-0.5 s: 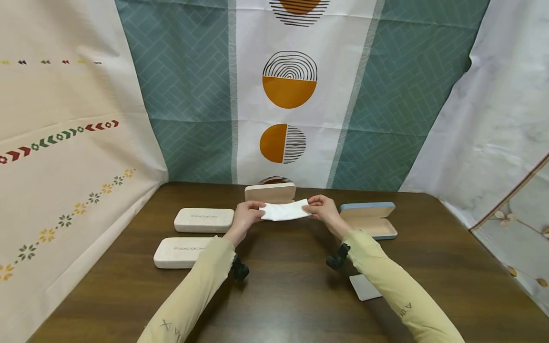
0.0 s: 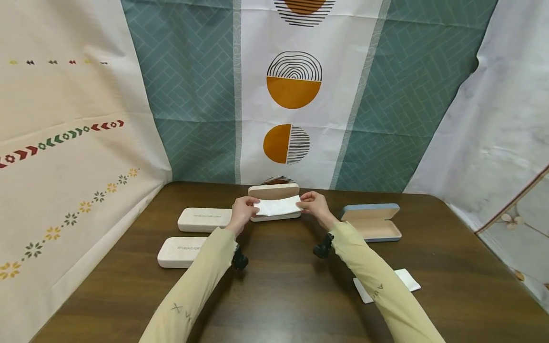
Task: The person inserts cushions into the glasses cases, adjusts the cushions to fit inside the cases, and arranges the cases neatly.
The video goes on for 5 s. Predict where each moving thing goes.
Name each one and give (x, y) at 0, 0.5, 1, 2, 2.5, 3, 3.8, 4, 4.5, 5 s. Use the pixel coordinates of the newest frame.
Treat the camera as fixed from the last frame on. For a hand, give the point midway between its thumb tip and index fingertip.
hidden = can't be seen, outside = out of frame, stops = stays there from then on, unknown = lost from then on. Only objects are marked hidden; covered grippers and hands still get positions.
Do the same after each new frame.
left hand: (257, 207) (253, 208) (252, 209) (249, 209) (253, 209) (252, 203) (251, 190) (253, 191) stops
right hand: (296, 202) (293, 202) (292, 204) (292, 207) (294, 207) (297, 200) (295, 188) (294, 189) (294, 192) (294, 194)

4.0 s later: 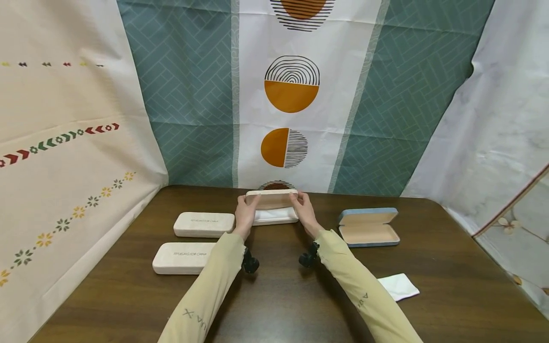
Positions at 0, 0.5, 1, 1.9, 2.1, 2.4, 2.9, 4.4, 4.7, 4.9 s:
cream glasses case: (274, 207) (274, 208) (274, 209) (273, 211) (273, 212) (274, 213) (273, 213) (276, 214) (277, 217) (279, 220)
left hand: (250, 195) (250, 198) (250, 199) (251, 204) (251, 204) (251, 205) (252, 207) (252, 214) stops
right hand: (292, 193) (292, 195) (292, 198) (293, 202) (293, 202) (293, 203) (293, 203) (293, 210) (296, 215) (297, 217)

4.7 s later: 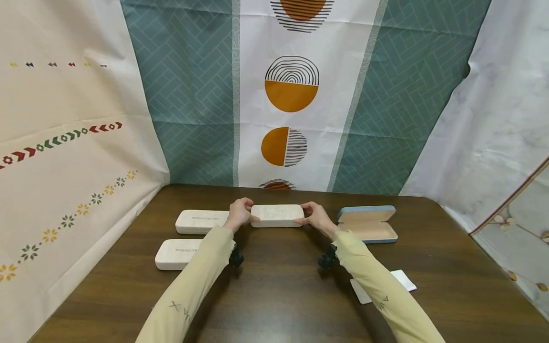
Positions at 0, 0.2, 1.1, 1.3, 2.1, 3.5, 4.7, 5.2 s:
folded white cloth cushion: (400, 281) (400, 281) (400, 281) (400, 281) (400, 281) (386, 286) (386, 283) (377, 261)
left hand: (254, 213) (254, 215) (255, 221) (255, 221) (281, 213) (357, 280) (358, 278) (351, 256)
right hand: (296, 213) (297, 215) (300, 223) (300, 222) (323, 219) (394, 270) (397, 275) (393, 257)

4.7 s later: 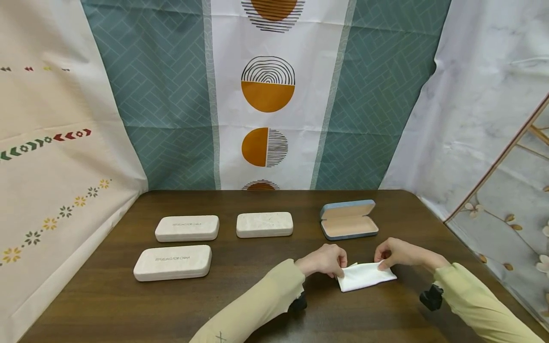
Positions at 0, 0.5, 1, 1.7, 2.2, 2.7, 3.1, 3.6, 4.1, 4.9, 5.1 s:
folded white cloth cushion: (366, 276) (358, 255) (350, 230) stops
left hand: (340, 273) (333, 253) (324, 227) (332, 227) (331, 228) (331, 229) (329, 230) (327, 230) (322, 211) (328, 209) (328, 208)
right hand: (377, 267) (373, 250) (368, 228) (370, 218) (367, 218) (367, 220) (365, 221) (367, 221) (376, 209) (370, 204) (368, 204)

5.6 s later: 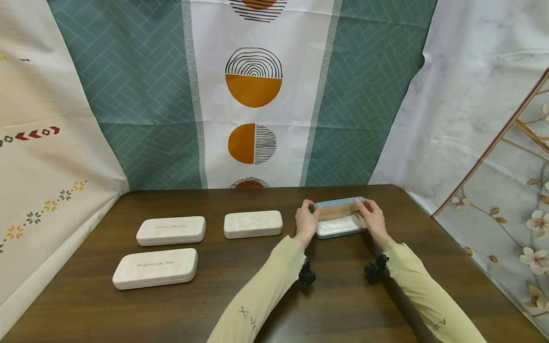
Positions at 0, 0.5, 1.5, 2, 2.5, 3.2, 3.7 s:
blue glasses case: (339, 217) (339, 218) (341, 222) (340, 223) (340, 224) (328, 238) (309, 249)
left hand: (317, 206) (318, 209) (321, 216) (320, 224) (320, 227) (304, 237) (284, 247)
right hand: (357, 200) (358, 203) (362, 211) (360, 218) (357, 217) (347, 232) (328, 242)

